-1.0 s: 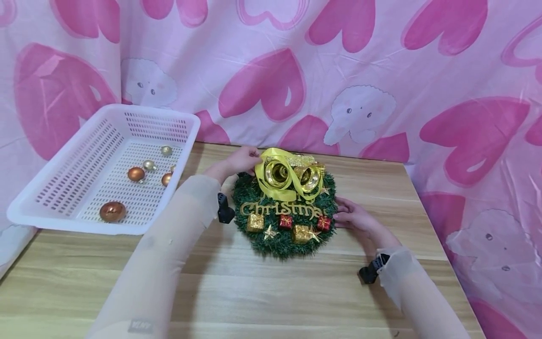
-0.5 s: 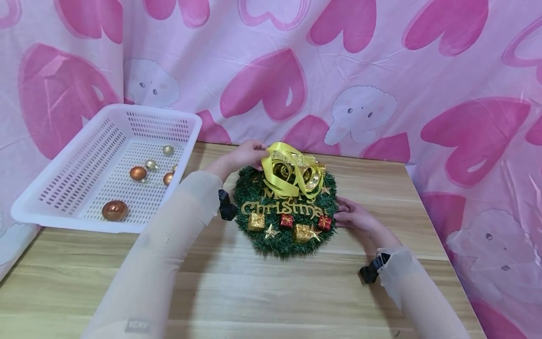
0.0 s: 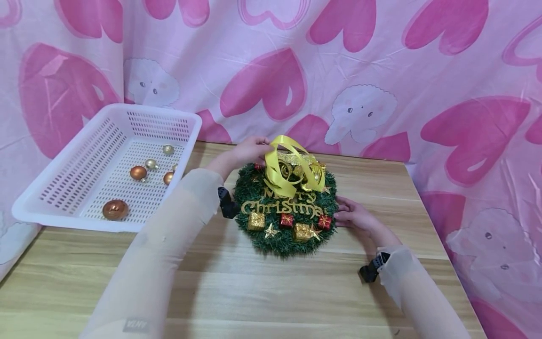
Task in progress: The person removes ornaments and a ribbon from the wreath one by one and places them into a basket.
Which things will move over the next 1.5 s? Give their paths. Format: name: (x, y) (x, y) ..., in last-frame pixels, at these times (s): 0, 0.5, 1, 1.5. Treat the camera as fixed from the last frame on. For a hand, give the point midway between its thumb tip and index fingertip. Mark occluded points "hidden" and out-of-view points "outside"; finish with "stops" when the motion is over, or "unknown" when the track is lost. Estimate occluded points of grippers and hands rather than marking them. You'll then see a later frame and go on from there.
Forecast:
yellow satin ribbon: (284, 164) (278, 151) (261, 151) (258, 150)
left hand: (275, 149) (261, 138) (251, 134) (249, 131)

